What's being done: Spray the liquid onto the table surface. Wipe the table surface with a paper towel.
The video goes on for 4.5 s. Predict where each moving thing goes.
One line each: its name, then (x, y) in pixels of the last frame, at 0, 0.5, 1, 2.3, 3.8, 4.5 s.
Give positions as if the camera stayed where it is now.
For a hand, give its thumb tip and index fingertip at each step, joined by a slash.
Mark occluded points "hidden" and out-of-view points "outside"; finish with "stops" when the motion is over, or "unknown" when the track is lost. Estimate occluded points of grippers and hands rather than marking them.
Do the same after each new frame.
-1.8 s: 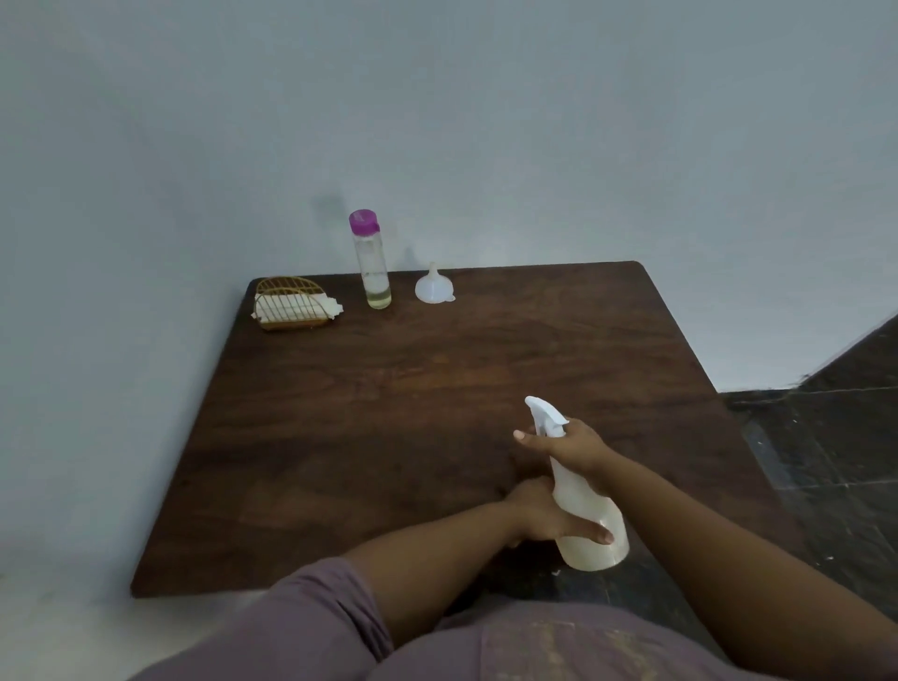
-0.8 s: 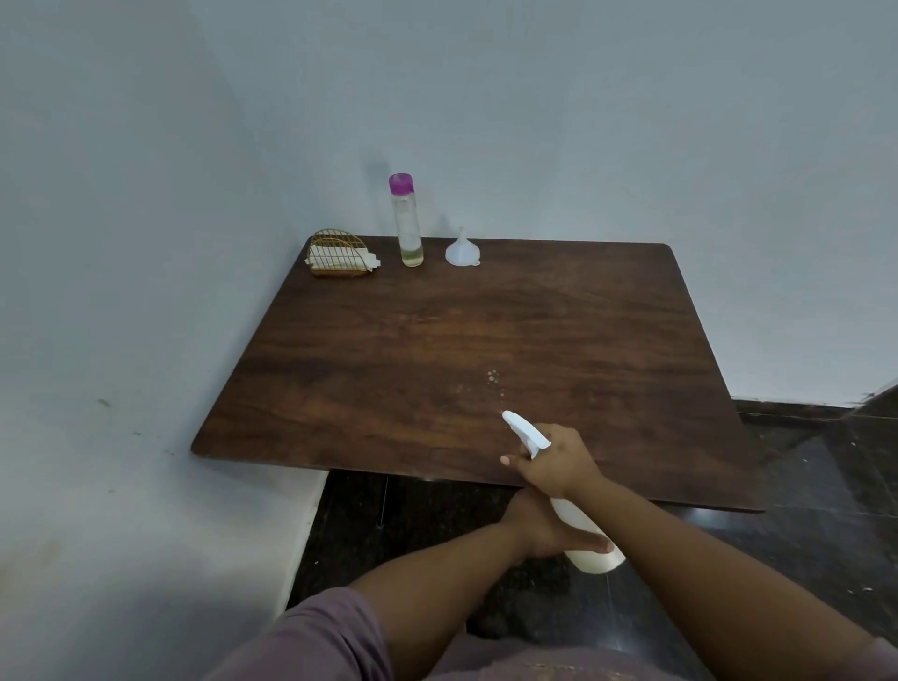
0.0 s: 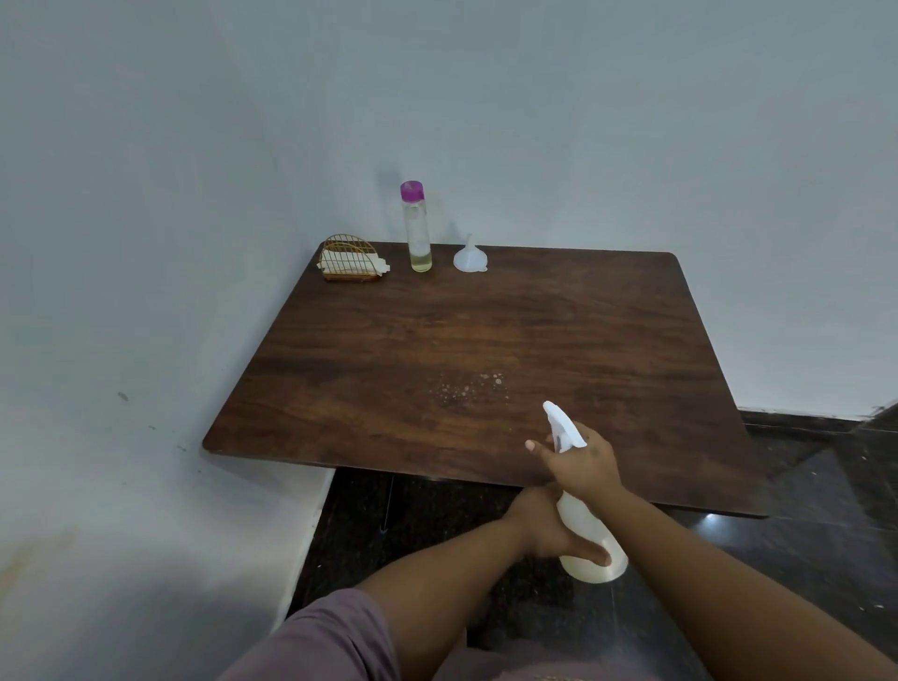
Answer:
white spray bottle: (578, 506) (608, 519) (616, 541) (560, 357) (547, 229) (545, 230)
left hand: (617, 560)/(585, 497) (650, 584)/(613, 520) (674, 605)/(630, 544) (577, 399)/(568, 357) (515, 262)/(497, 240) (351, 283)/(328, 273)
right hand: (530, 440)/(550, 445) (567, 443)/(587, 450) (559, 479)/(579, 481) (527, 315)/(554, 304) (537, 245)/(572, 236) (385, 257)/(383, 253)

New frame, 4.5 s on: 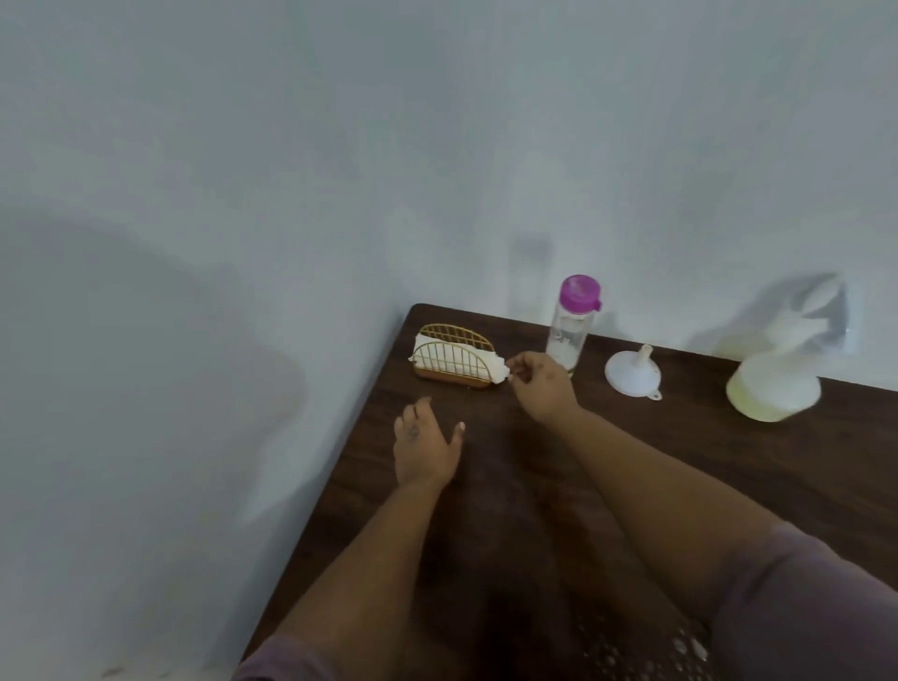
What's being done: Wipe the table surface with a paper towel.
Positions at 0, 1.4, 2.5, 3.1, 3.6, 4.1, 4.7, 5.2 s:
white paper towel: (470, 358) (581, 476) (556, 651) outside outside outside outside outside
left hand: (462, 421)/(427, 392) (503, 499)/(488, 450) (516, 633)/(511, 579) outside/(478, 610) outside/(455, 648) outside/(457, 650) outside/(457, 648) outside/(456, 647)
right hand: (514, 378)/(510, 367) (617, 476)/(614, 445) outside/(543, 648) outside outside outside outside/(657, 672) outside

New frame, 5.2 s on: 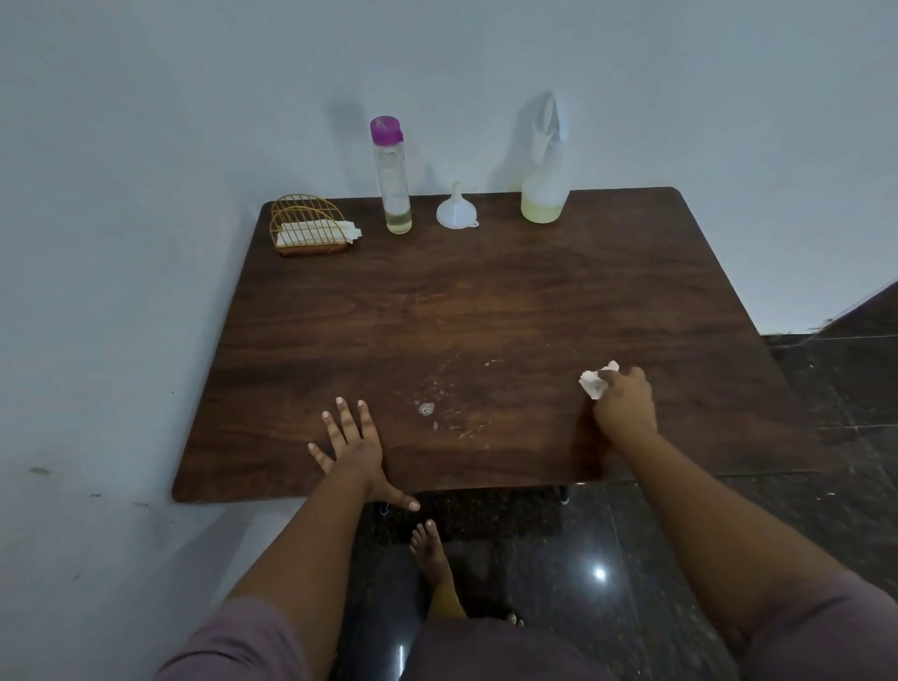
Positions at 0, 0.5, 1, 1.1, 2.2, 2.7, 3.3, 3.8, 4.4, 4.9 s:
white paper towel: (598, 381) (564, 335) (493, 360) (558, 322) (502, 376) (521, 368) (478, 359) (518, 325) (511, 388) (413, 399)
right hand: (606, 389)/(603, 375) (572, 351)/(573, 348) (497, 365)/(488, 363) (566, 335)/(557, 329) (513, 377)/(501, 364) (533, 373)/(529, 365) (492, 366)/(486, 357) (530, 332)/(522, 321) (520, 393)/(510, 391) (428, 393)/(420, 384)

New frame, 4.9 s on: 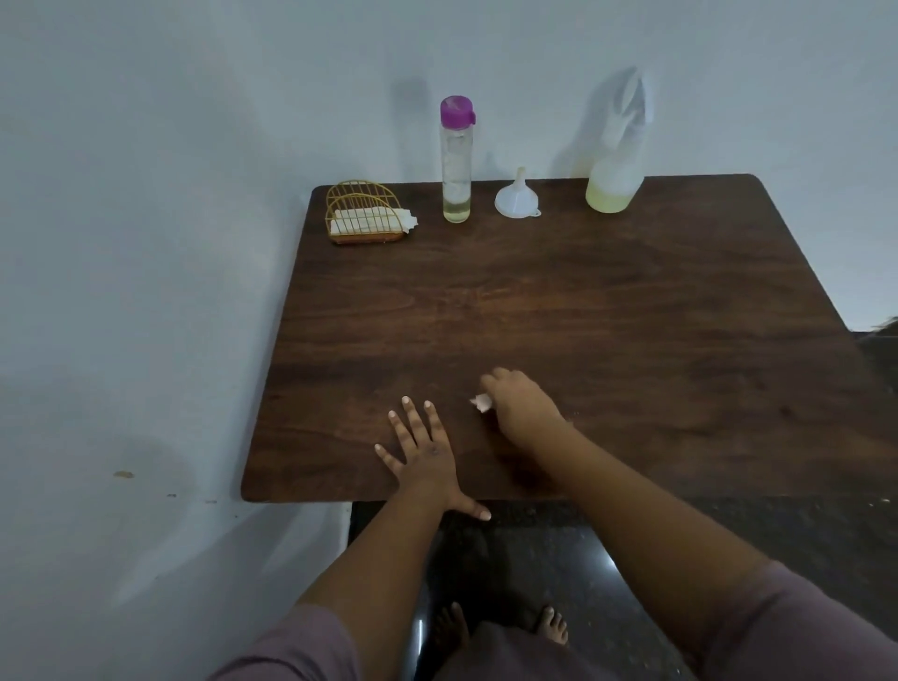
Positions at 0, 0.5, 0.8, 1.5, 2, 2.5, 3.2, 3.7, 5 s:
white paper towel: (483, 403) (603, 393) (535, 431) (455, 486) (447, 479) (466, 410) (427, 535) (540, 368) (627, 365)
left hand: (493, 521)/(421, 405) (492, 521)/(419, 405) (492, 521)/(419, 406) (473, 512)/(423, 403) (429, 521)/(430, 403) (428, 516)/(431, 400) (435, 505)/(412, 423) (435, 494)/(402, 428) (469, 478)/(431, 426)
right hand: (499, 398)/(489, 387) (618, 396)/(619, 383) (546, 443)/(539, 423) (458, 485)/(458, 477) (461, 487)/(443, 475) (477, 416)/(466, 402) (434, 533)/(419, 517) (553, 375)/(549, 357) (630, 363)/(632, 360)

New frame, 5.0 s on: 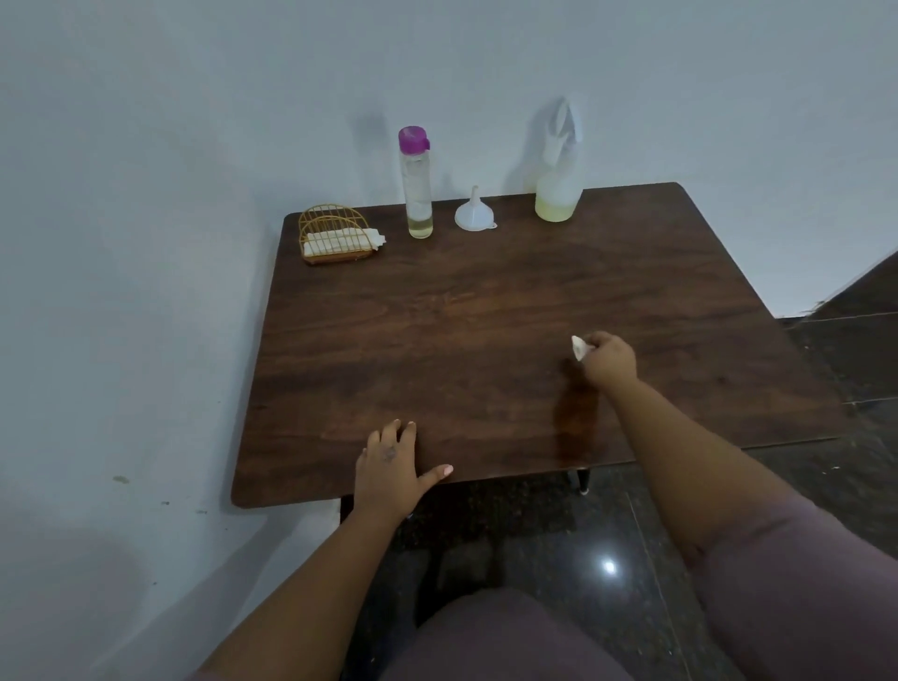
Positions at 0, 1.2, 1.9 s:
white paper towel: (581, 348) (588, 397) (820, 296)
left hand: (449, 459)/(411, 417) (554, 384)/(546, 364) (765, 263)/(753, 247)
right hand: (583, 345)/(585, 343) (586, 402)/(581, 399) (816, 298)/(820, 296)

